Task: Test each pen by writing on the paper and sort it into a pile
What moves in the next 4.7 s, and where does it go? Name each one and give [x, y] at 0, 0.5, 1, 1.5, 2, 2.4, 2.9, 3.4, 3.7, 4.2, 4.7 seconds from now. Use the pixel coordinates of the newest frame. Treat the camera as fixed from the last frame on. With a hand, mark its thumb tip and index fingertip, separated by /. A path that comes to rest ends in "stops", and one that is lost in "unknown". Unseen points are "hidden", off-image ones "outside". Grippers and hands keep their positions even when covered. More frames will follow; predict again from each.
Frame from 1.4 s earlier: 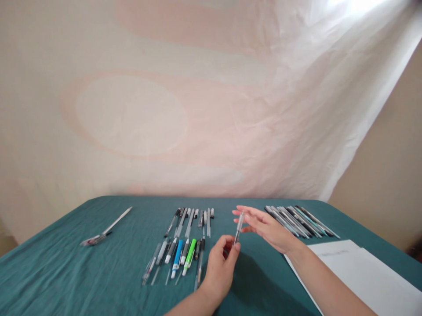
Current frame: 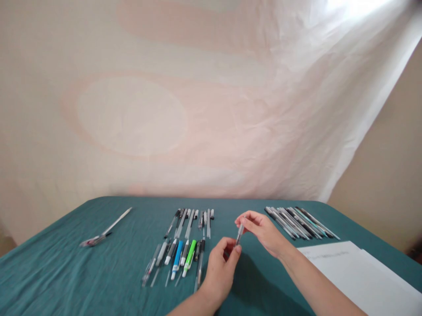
translucent white retractable pen: [239, 234] [239, 236] [236, 231] [244, 233] [242, 233] [242, 234] [238, 234] [304, 229] [348, 242] [345, 248] [338, 247]
left hand: [240, 247]/[240, 251] [240, 248]/[238, 253] [239, 245]/[237, 248] [251, 265]/[252, 242] [249, 262]/[255, 254] [252, 264]/[253, 251] [246, 255]/[248, 248] [258, 284]/[263, 274] [257, 287]/[264, 278] [256, 283]/[263, 277] [256, 283]/[263, 277]
right hand: [242, 219]/[239, 223] [243, 218]/[235, 223] [236, 227]/[230, 233] [241, 220]/[239, 232] [239, 222]/[237, 234] [238, 222]/[235, 233] [242, 231]/[233, 223] [289, 229]/[283, 225] [321, 239]/[319, 242] [321, 244]/[323, 251] [319, 246]/[321, 252]

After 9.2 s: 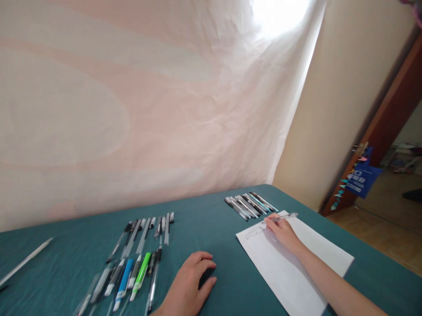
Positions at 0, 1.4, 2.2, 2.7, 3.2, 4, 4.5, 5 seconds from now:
translucent white retractable pen: [281, 219] [220, 267] [213, 241] [261, 197] [268, 203] stops
clear pen with black grip: [156, 275] [156, 275] [156, 275] [156, 275] [156, 275] [155, 274] [155, 274] [174, 275]
thin ink refill: [150, 289] [150, 289] [150, 289] [150, 289] [150, 289] [151, 291] [151, 292] [171, 282]
left hand: [212, 279]/[218, 271] [229, 307]/[232, 297] [215, 292]/[225, 267] [213, 296]/[224, 267] [214, 296]/[224, 268] [186, 245]/[190, 260] [150, 242]/[154, 247] [173, 251]/[168, 268]
right hand: [267, 219]/[266, 224] [218, 252]/[212, 252] [214, 245]/[217, 252] [263, 200]/[265, 204] [270, 203]/[271, 207] [182, 273]/[174, 271] outside outside

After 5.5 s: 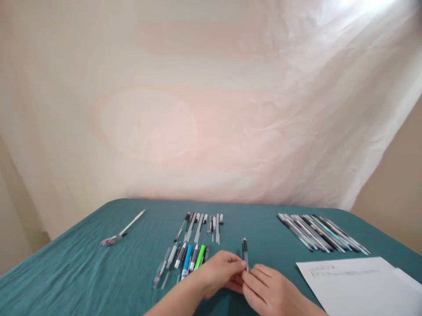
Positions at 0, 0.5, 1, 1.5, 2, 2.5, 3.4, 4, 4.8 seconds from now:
clear pen with black grip: [246, 259] [236, 244] [241, 243] [237, 249] [238, 251] [242, 251] [244, 247] [243, 247] [240, 253]
thin ink refill: [243, 263] [240, 261] [234, 244] [207, 214] [210, 215] [227, 229] hidden hidden hidden
left hand: [252, 264]/[249, 277] [243, 250]/[246, 253] [237, 240]/[238, 241] [213, 215]/[213, 214] [217, 217]/[217, 216] [232, 230]/[231, 225] [207, 260]/[206, 260] [211, 269]/[214, 268] [221, 225]/[221, 228]
right hand: [250, 291]/[243, 290] [254, 274]/[242, 269] [253, 266]/[246, 256] [253, 268]/[248, 269] [253, 270]/[248, 270] [254, 268]/[249, 269] [253, 266]/[248, 265] [254, 266]/[249, 267] [253, 271]/[251, 276]

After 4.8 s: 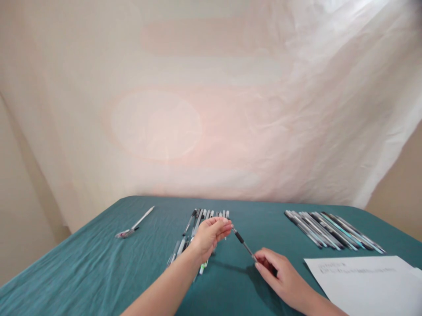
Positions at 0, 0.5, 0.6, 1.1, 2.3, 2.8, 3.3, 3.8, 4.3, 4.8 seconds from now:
clear pen with black grip: [247, 248] [247, 247] [247, 246] [246, 247] [248, 240] [250, 239] [249, 240] [250, 242] [278, 257] [381, 242]
left hand: [227, 220]/[228, 223] [231, 221]/[231, 225] [231, 222]/[232, 226] [233, 225]/[233, 228] [233, 229]/[233, 230] [234, 228]/[234, 228] [234, 229]/[235, 230] [234, 229]/[236, 231] [249, 242]/[254, 245] [295, 306]/[301, 294]
right hand: [259, 264]/[257, 269] [259, 264]/[257, 268] [259, 264]/[256, 268] [258, 264]/[255, 267] [262, 253]/[261, 253] [264, 248]/[262, 256] [263, 249]/[262, 257] [262, 253]/[263, 261] [269, 252]/[260, 246] [348, 234]/[354, 245]

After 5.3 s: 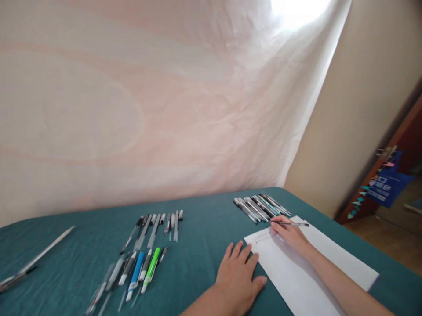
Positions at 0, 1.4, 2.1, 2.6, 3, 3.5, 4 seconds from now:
clear pen with black grip: [290, 224] [293, 223] [292, 223] [294, 227] [244, 245] [227, 261] [220, 268]
right hand: [273, 223]/[273, 224] [278, 226]/[280, 231] [279, 226]/[281, 231] [273, 228]/[273, 227] [230, 243]/[224, 232] [216, 253]/[215, 247] [214, 275]/[205, 259]

